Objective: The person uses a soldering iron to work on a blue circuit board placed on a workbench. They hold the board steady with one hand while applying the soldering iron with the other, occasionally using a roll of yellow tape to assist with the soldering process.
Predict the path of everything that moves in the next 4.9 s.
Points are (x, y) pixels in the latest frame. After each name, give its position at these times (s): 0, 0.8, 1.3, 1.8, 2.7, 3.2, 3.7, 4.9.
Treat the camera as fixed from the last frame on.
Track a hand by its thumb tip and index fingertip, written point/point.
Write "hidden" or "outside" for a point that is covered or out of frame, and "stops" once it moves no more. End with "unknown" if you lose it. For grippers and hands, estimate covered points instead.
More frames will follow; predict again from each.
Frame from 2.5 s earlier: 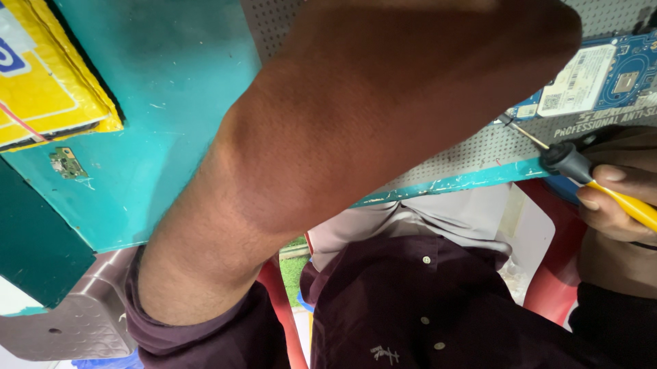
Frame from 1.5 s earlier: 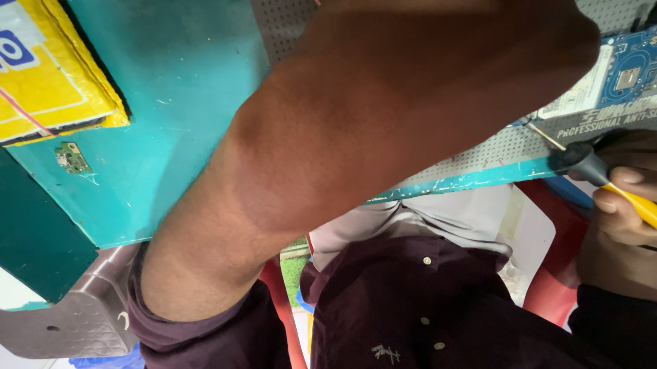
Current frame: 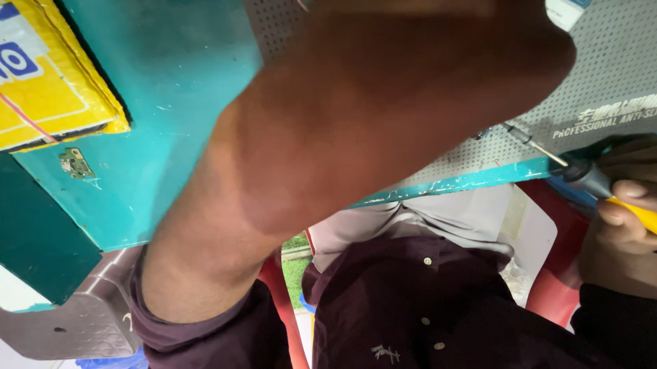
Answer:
yellow-handled soldering iron: (598, 186) (599, 196) (594, 201) (586, 199) (583, 198) (580, 199) (573, 190) (569, 188)
blue circuit board: (563, 14) (584, 14) hidden hidden (579, 17) (579, 19) (567, 91) (595, 86)
left hand: (466, 53)/(441, 93) (474, 35)/(450, 84) (465, 40)/(451, 89) (440, 29)/(437, 90) (463, 35)/(460, 84) (458, 42)/(451, 82) (504, 51)/(520, 63) (503, 137)/(501, 111)
right hand: (616, 181)/(579, 175) (604, 214)/(617, 201) (591, 213)/(602, 206) (594, 211)/(601, 196) (585, 209)/(597, 204) (580, 211)/(591, 201) (578, 199)/(583, 192) (567, 192)/(580, 184)

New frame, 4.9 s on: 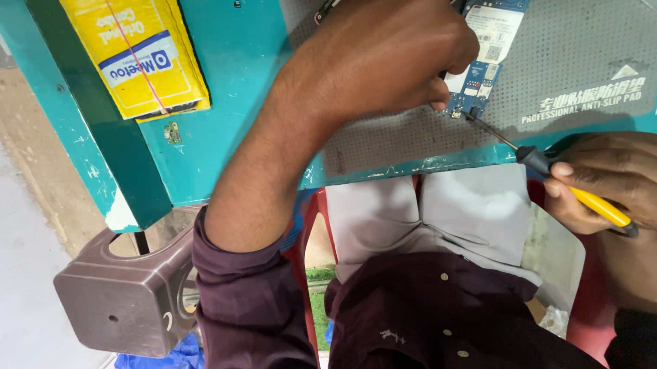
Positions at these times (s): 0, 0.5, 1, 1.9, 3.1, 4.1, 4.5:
yellow-handled soldering iron: (547, 169) (547, 168) (551, 172) (558, 174) (581, 179) (560, 172) (558, 173)
blue circuit board: (489, 49) (487, 48) (483, 45) (442, 79) (434, 90) stops
left hand: (444, 92)/(434, 70) (444, 91)/(428, 66) (440, 85)/(419, 62) (407, 26)/(400, 55) (396, 15)/(395, 60) (410, 26)/(402, 57) (407, 23)/(405, 53)
right hand: (549, 174)/(553, 162) (544, 177)/(550, 170) (553, 172)/(555, 162) (566, 181)/(574, 170) (572, 172)/(572, 175) (568, 187)/(572, 175) (564, 188)/(569, 179)

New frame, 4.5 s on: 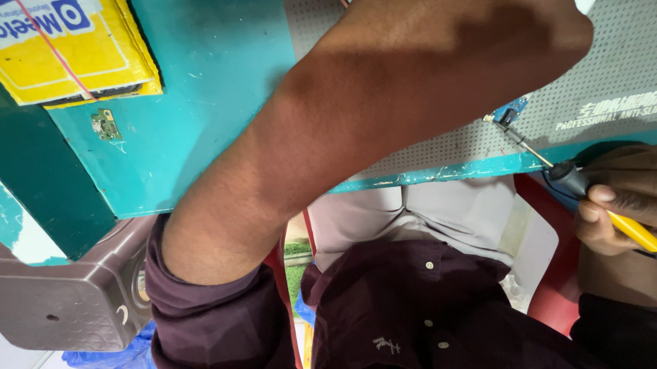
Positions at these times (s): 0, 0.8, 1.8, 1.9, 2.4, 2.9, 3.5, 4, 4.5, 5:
left hand: outside/(480, 49) (491, 27)/(481, 58) (476, 18)/(469, 63) (473, 13)/(468, 58) (486, 17)/(476, 57) (496, 43)/(509, 57) (483, 35)/(513, 46) (496, 41)/(531, 44) (497, 37)/(534, 44) (493, 37)/(530, 44)
right hand: (583, 202)/(594, 194) (583, 176)/(580, 174) (593, 193)/(592, 192) (579, 190)/(580, 194) (601, 208)/(607, 195) (585, 198)/(583, 192) (589, 189)/(586, 182) (579, 200)/(579, 193) (591, 199)/(581, 193) (584, 198)/(572, 192)

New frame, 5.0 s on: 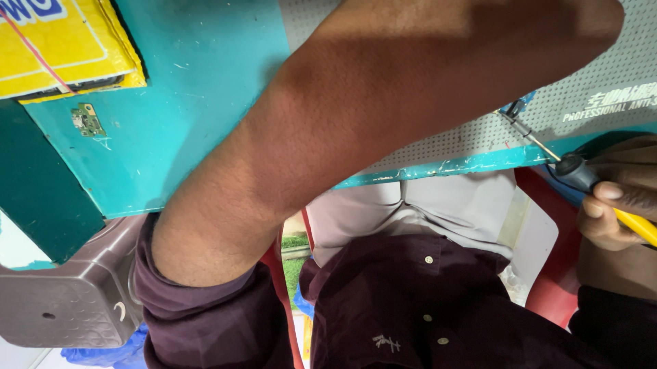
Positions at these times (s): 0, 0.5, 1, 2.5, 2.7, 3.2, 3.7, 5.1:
left hand: (505, 19)/(549, 27) (499, 17)/(535, 28) (493, 26)/(508, 45) outside/(468, 47) outside/(468, 50) outside/(472, 50) outside/(485, 47) (497, 8)/(503, 40)
right hand: (587, 191)/(575, 185) (578, 188)/(563, 175) (592, 186)/(589, 177) (587, 195)/(593, 194) (570, 184)/(564, 191) (586, 185)/(586, 180) (581, 192)/(586, 191) (567, 199)/(580, 197)

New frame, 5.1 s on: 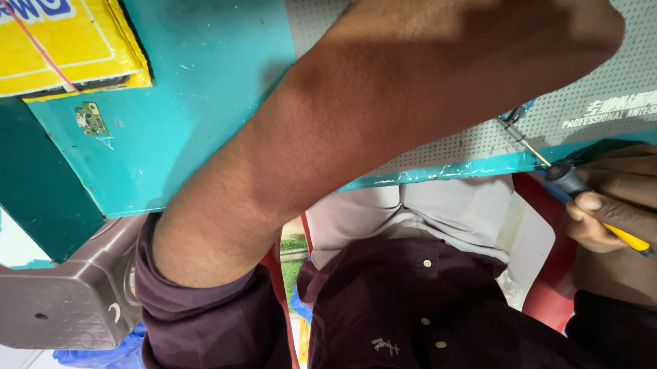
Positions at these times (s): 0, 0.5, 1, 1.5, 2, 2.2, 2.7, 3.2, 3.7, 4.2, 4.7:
yellow-handled soldering iron: (575, 188) (574, 189) (574, 188) (576, 187) (574, 187) (575, 186) (580, 185) (581, 184) (581, 182) (584, 181) (592, 179)
left hand: (504, 17)/(510, 48) (502, 17)/(536, 38) outside/(511, 27) (491, 13)/(527, 40) (510, 8)/(546, 30) (513, 9)/(550, 30) (520, 10)/(556, 26) (514, 20)/(547, 32) (511, 34)/(541, 41) (493, 11)/(514, 39) outside/(502, 45)
right hand: (566, 205)/(579, 203) (565, 202)/(576, 205) (566, 205)/(578, 203) (569, 197)/(582, 197) (564, 196)/(572, 195) (574, 198)/(586, 198) (571, 199)/(561, 195) (575, 194)/(587, 190) (586, 197)/(585, 190) (586, 191)/(586, 185) (605, 177)/(608, 163)

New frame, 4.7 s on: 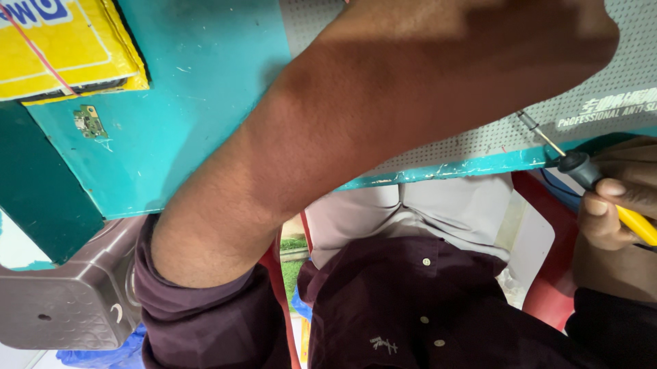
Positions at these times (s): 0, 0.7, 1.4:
left hand: outside/(492, 46) (501, 16)/(509, 47) (508, 17)/(538, 29)
right hand: (602, 175)/(605, 161) (589, 189)/(597, 176) (586, 186)/(587, 173)

